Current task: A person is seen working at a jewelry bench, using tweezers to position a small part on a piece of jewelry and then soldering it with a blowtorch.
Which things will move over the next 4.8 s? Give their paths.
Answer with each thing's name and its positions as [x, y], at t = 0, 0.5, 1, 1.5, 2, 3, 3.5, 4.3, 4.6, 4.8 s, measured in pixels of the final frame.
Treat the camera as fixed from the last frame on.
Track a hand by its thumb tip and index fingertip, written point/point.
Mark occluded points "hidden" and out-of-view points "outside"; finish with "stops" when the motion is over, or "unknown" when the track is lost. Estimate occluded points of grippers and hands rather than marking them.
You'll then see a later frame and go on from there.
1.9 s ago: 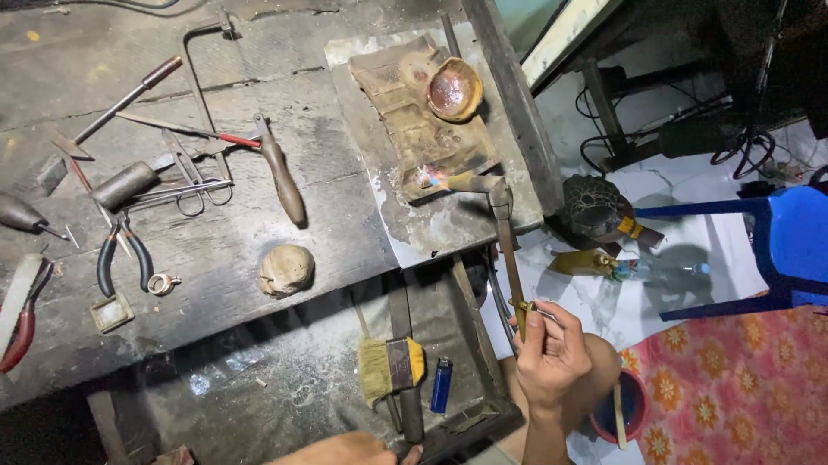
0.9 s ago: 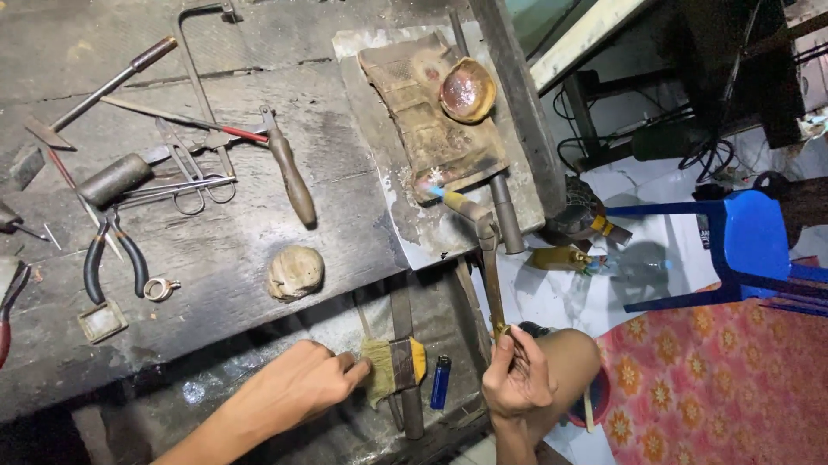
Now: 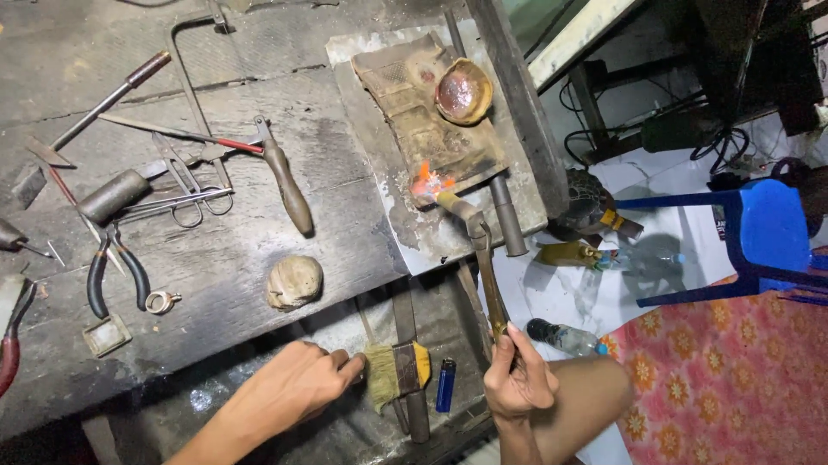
brass blowtorch: [489, 282] [489, 281] [508, 268] stops
left hand: [332, 369]/[342, 371] [331, 370]/[341, 371] [332, 367]/[343, 366] [331, 365]/[340, 368] [330, 368]/[342, 368] [325, 367]/[342, 365] [324, 365]/[339, 368] [333, 365]/[363, 356] [455, 417]/[467, 393] [498, 405]/[507, 379]
right hand: [508, 335]/[517, 328] [507, 335]/[514, 327] [529, 325]/[536, 314] [537, 325]/[545, 315] [538, 324]/[545, 313] [536, 325]/[543, 315] [539, 321]/[543, 310] [538, 321]/[543, 310] [541, 322]/[545, 308] [544, 327]/[545, 314]

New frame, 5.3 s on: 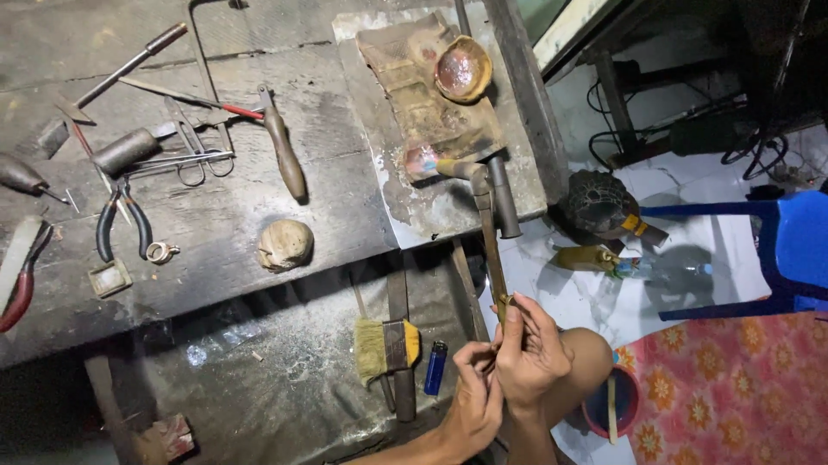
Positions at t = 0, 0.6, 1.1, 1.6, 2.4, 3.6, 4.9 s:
brass blowtorch: [492, 253] [503, 243] [492, 244] [508, 249] [510, 253] [500, 251] [502, 258]
left hand: [498, 372]/[488, 348] [526, 347]/[490, 302] [511, 326]/[504, 303] [514, 337]/[510, 308] [515, 336]/[508, 308] [509, 335]/[499, 309] [368, 352]/[397, 328]
right hand: [513, 308]/[517, 297] [507, 317]/[518, 292] [533, 300]/[533, 274] [490, 229]/[472, 228] [491, 245]/[488, 243] [486, 241]/[491, 247] [512, 317]/[519, 307]

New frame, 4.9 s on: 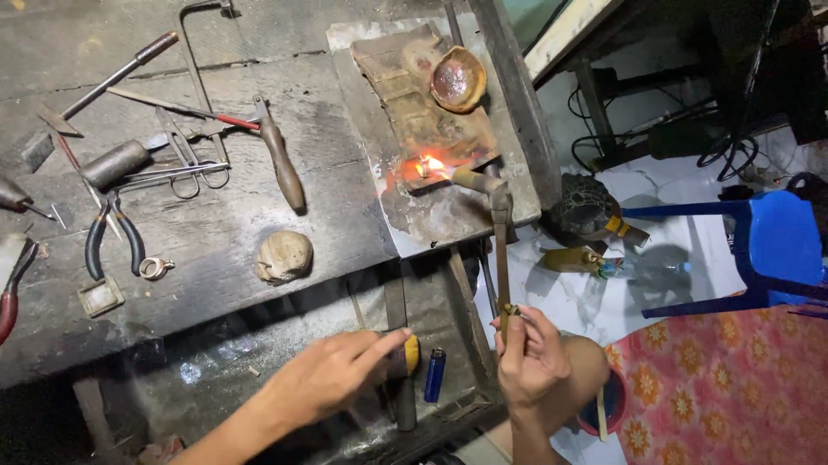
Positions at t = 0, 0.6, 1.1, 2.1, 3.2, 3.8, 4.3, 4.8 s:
brass blowtorch: [502, 261] [468, 278] [474, 276] [475, 274] [510, 257] [508, 257] [500, 265] [507, 252]
left hand: [371, 358]/[400, 334] [336, 361]/[388, 345] [325, 356]/[379, 340] [351, 367]/[328, 376] [348, 361]/[324, 370] stops
right hand: [513, 319]/[521, 309] [480, 334]/[491, 328] [486, 330]/[494, 325] [487, 332]/[496, 327] [528, 315]/[537, 305] [525, 317]/[532, 306] [517, 321]/[524, 311] [525, 311]/[532, 301]

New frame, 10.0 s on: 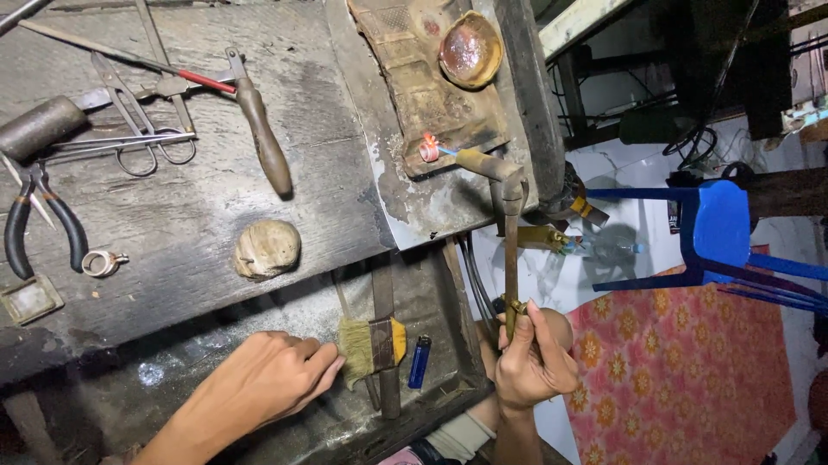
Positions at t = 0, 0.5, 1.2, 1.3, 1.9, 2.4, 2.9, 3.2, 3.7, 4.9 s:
brass blowtorch: [511, 249] [506, 249] [505, 245] [505, 245] [532, 215] outside outside stops
metal tweezers: [126, 143] [126, 143] [126, 143] [126, 143] [126, 143] [126, 143] [126, 143] [252, 163] [460, 195] [463, 177]
left hand: [338, 359]/[309, 372] [339, 360]/[309, 371] [338, 360]/[308, 371] [337, 359]/[308, 370] [336, 355]/[308, 364] [341, 364]/[314, 372] [345, 372]/[313, 381] [337, 370]/[311, 376] [346, 381]/[317, 387] [336, 368]/[307, 372]
right hand: [525, 312]/[532, 304] [522, 311]/[529, 303] [521, 309]/[528, 299] [519, 308]/[527, 299] [553, 253]/[557, 263] [530, 42]/[537, 36] [287, 131]/[244, 118] [106, 143]/[115, 145] [452, 200]/[455, 189] [463, 175]/[466, 174]

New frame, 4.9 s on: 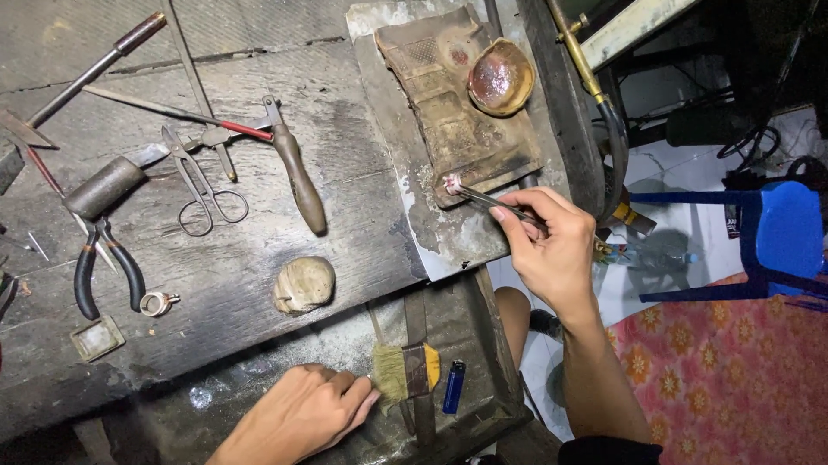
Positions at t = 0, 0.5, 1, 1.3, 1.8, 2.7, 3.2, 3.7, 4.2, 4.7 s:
metal tweezers: [498, 205] [494, 211] [480, 218] [478, 219] [474, 218] [447, 255] hidden hidden hidden [483, 208]
silver ring with prongs: [452, 183] [450, 184] [454, 187] [454, 188] [454, 189] [424, 250] [405, 266] [417, 280] [407, 264] [456, 161]
left hand: [374, 396]/[347, 400] [375, 390]/[346, 399] [375, 391]/[347, 397] [374, 392]/[347, 397] [374, 392]/[347, 395] [377, 392]/[348, 397] [385, 408]/[356, 411] [387, 408]/[358, 412] [387, 407]/[357, 409] [378, 397]/[351, 403]
right hand: [498, 207]/[501, 205] [490, 211]/[493, 207] [484, 217]/[488, 218] [482, 220]/[484, 222] [483, 223]/[482, 219] [443, 262]/[430, 248] [417, 281]/[402, 272] [417, 293]/[408, 287] [420, 281]/[407, 270] [479, 206]/[478, 207]

